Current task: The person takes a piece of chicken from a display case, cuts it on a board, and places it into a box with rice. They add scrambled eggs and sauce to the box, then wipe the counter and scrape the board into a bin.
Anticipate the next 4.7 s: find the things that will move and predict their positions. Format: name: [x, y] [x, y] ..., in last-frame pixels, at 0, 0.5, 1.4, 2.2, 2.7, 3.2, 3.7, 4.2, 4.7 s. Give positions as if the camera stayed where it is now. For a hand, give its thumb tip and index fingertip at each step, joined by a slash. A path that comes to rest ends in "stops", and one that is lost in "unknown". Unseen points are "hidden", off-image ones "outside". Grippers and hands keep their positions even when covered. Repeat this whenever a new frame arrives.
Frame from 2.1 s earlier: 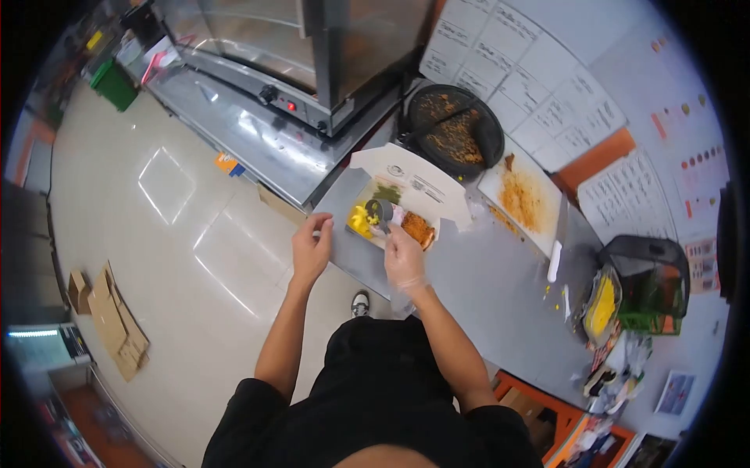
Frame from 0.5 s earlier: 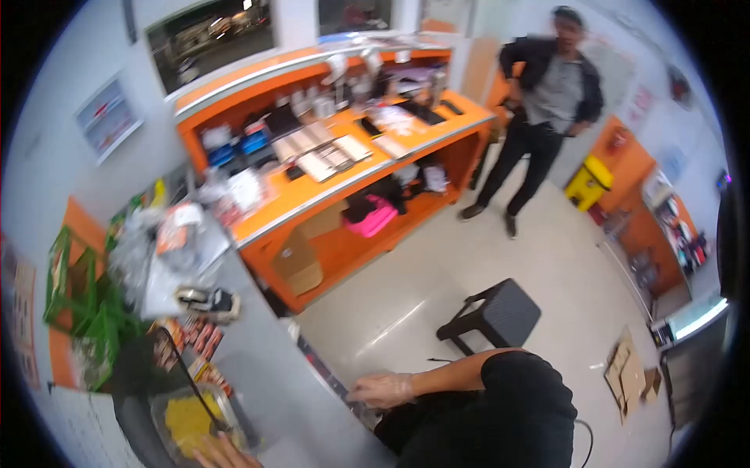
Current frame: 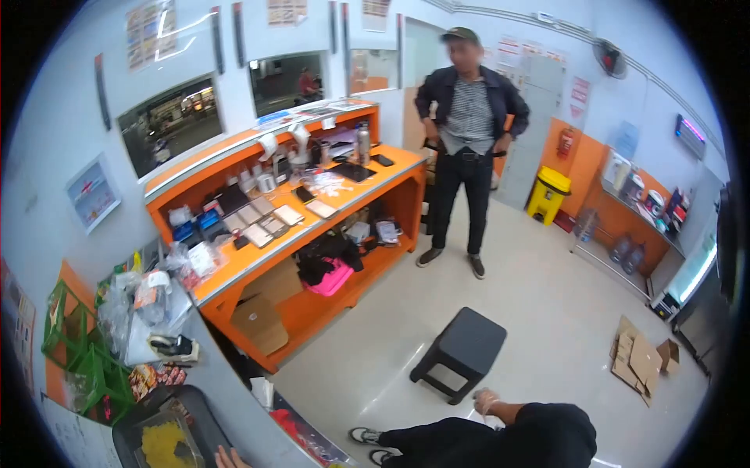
left hand: [240, 460]/[235, 450] [564, 392]/[553, 394] [644, 446]/[642, 437] unknown
right hand: [477, 401]/[474, 399] [577, 402]/[566, 401] outside unknown

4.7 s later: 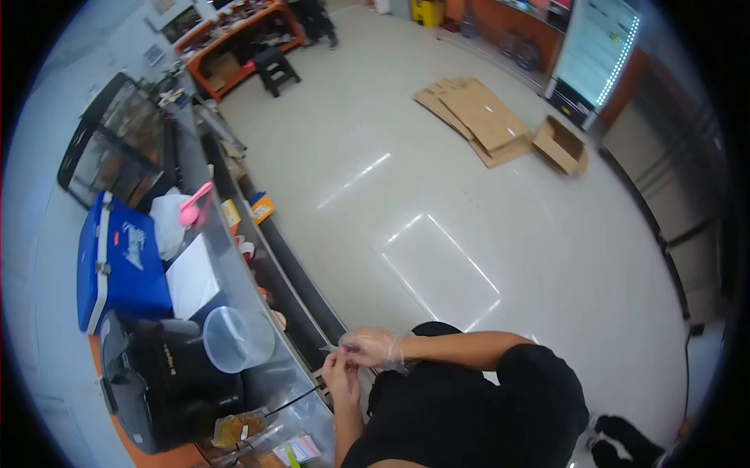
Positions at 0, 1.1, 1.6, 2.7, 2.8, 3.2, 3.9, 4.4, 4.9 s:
small clear zip bag: [335, 351] [323, 367] [324, 361] [318, 365] [317, 368] [328, 370] [316, 405] outside outside
left hand: [340, 349]/[341, 346] [336, 363]/[333, 363] [334, 364]/[331, 362] [335, 373]/[332, 374] [336, 373]/[332, 372] [344, 368]/[342, 372] [311, 420]/[310, 423] outside outside
right hand: [346, 355]/[345, 348] [326, 359]/[326, 360] [331, 362]/[335, 356] [328, 369]/[333, 365] [331, 369]/[336, 364] [337, 368]/[345, 365] [318, 407]/[317, 403] [324, 465]/[312, 462] outside

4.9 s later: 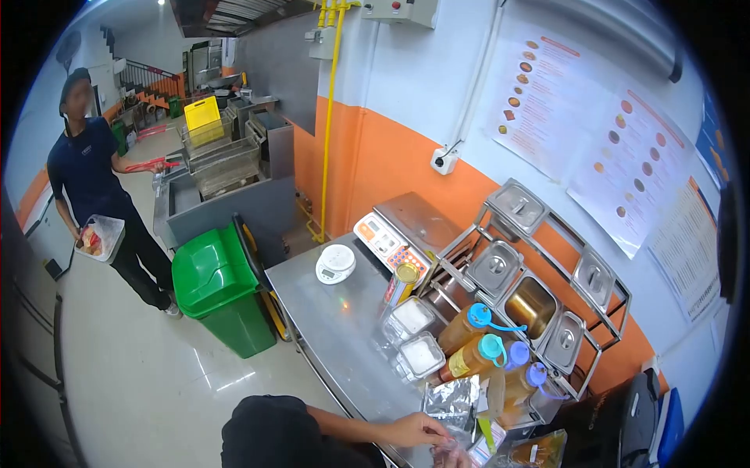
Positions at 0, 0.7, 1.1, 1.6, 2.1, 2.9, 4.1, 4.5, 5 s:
small clear zip bag: [450, 445] [418, 398] [428, 402] [419, 400] [411, 405] [422, 399] [457, 362] [480, 279] [497, 265]
small black ladle: hidden hidden hidden hidden hidden hidden [542, 315] [535, 315] [523, 316]
left hand: [444, 440]/[450, 438] [406, 399]/[411, 392] [424, 397]/[426, 395] [420, 391]/[423, 394] [408, 391]/[411, 394] [428, 394]/[422, 390] [451, 380]/[472, 355] [477, 297]/[490, 274] [497, 276]/[504, 258]
right hand: [445, 453]/[455, 450] [422, 405]/[431, 403] [436, 401]/[439, 395] [431, 400]/[436, 397] [430, 410]/[424, 401] [429, 406]/[436, 409] [537, 343]/[547, 336] [546, 332]/[546, 329] [527, 335]/[527, 332]

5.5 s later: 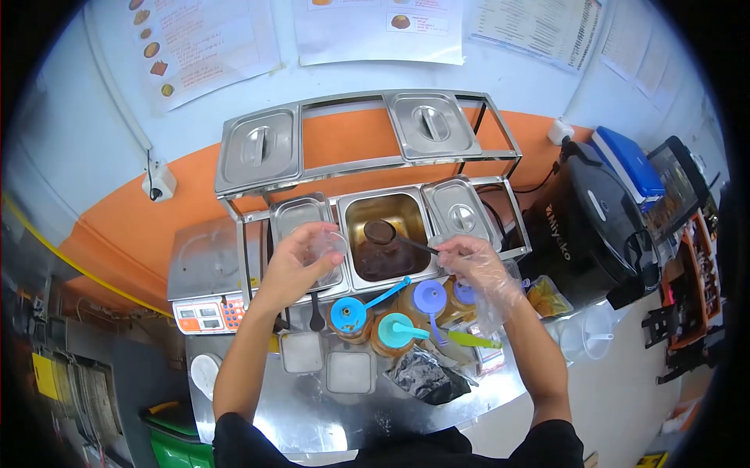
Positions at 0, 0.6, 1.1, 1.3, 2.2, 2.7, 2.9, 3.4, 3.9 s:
small clear zip bag: [328, 248] [358, 241] [336, 227] [331, 223] [528, 385] [591, 419] [608, 402] [648, 362] [665, 329]
small black ladle: [396, 238] [402, 235] [360, 225] [358, 221] hidden hidden hidden hidden hidden
left hand: [340, 255]/[334, 223] [380, 251]/[371, 225] [367, 230]/[343, 199] [359, 226]/[335, 197] [528, 400]/[523, 360] [539, 391]/[534, 373] [558, 399]/[552, 385] [648, 357]/[646, 359] [664, 327]/[662, 329]
right hand: [439, 255]/[436, 251] [449, 240]/[446, 232] [431, 255]/[403, 230] [439, 250]/[415, 231] [547, 388]/[524, 382] [593, 422]/[590, 422] [609, 405]/[605, 406] [650, 365]/[649, 364] [668, 330]/[666, 329]

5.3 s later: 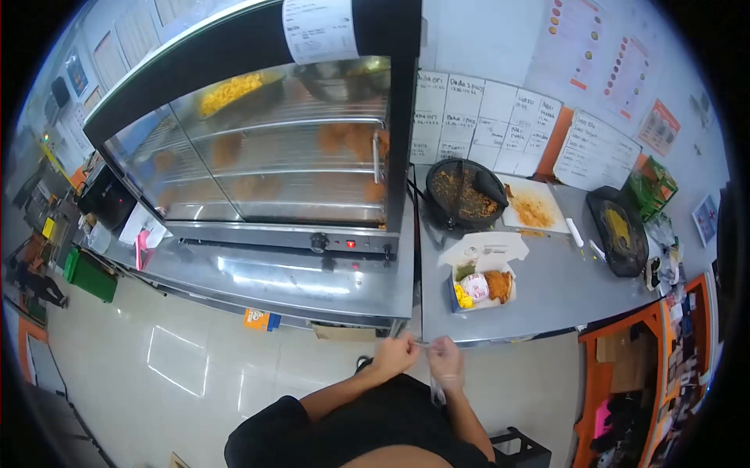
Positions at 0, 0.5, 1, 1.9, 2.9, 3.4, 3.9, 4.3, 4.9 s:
small clear zip bag: [423, 345] [455, 357] [459, 395] [476, 386] [486, 383] [490, 388] [492, 439] outside [503, 459]
left hand: [415, 343]/[409, 342] [452, 353]/[454, 350] [464, 381]/[462, 381] [493, 371]/[496, 369] [480, 376]/[485, 373] [490, 374]/[489, 372] [497, 437]/[499, 435] [506, 459]/[509, 458] [511, 446]/[510, 445]
right hand: [428, 349]/[431, 347] [459, 361]/[459, 363] [449, 397]/[468, 389] [481, 389]/[483, 383] [496, 389]/[499, 388] [498, 395]/[498, 393] [496, 443]/[495, 441] outside [512, 465]/[510, 462]

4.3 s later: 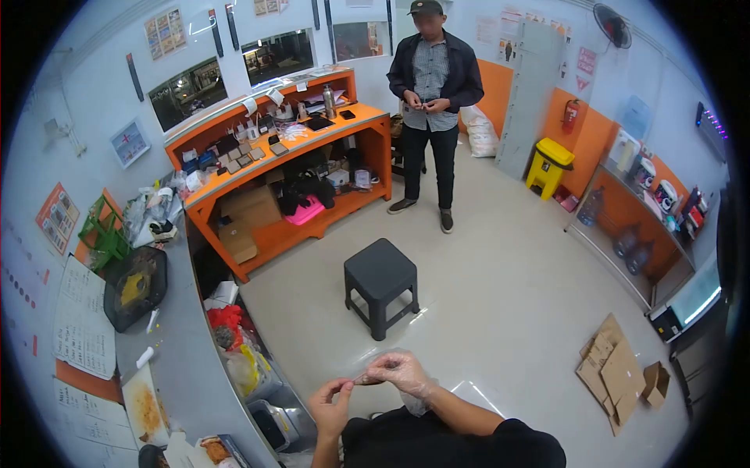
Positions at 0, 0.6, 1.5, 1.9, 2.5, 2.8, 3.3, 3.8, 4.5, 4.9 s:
small clear zip bag: [364, 379] [352, 381] [354, 381] [365, 378] [355, 383] [353, 384] [304, 386] outside outside outside
left hand: [349, 382]/[347, 379] [336, 383]/[336, 383] [345, 378]/[343, 377] [358, 377]/[356, 374] [343, 384]/[340, 384] [343, 385]/[337, 387] [297, 392]/[296, 393] outside outside outside
right hand: [371, 369]/[369, 368] [353, 372]/[351, 372] [352, 375]/[348, 373] [365, 372]/[361, 370] [356, 375]/[357, 378] [356, 374]/[361, 373] [398, 322]/[397, 327] [426, 395]/[429, 392] [289, 393]/[294, 391] [280, 364]/[284, 363]

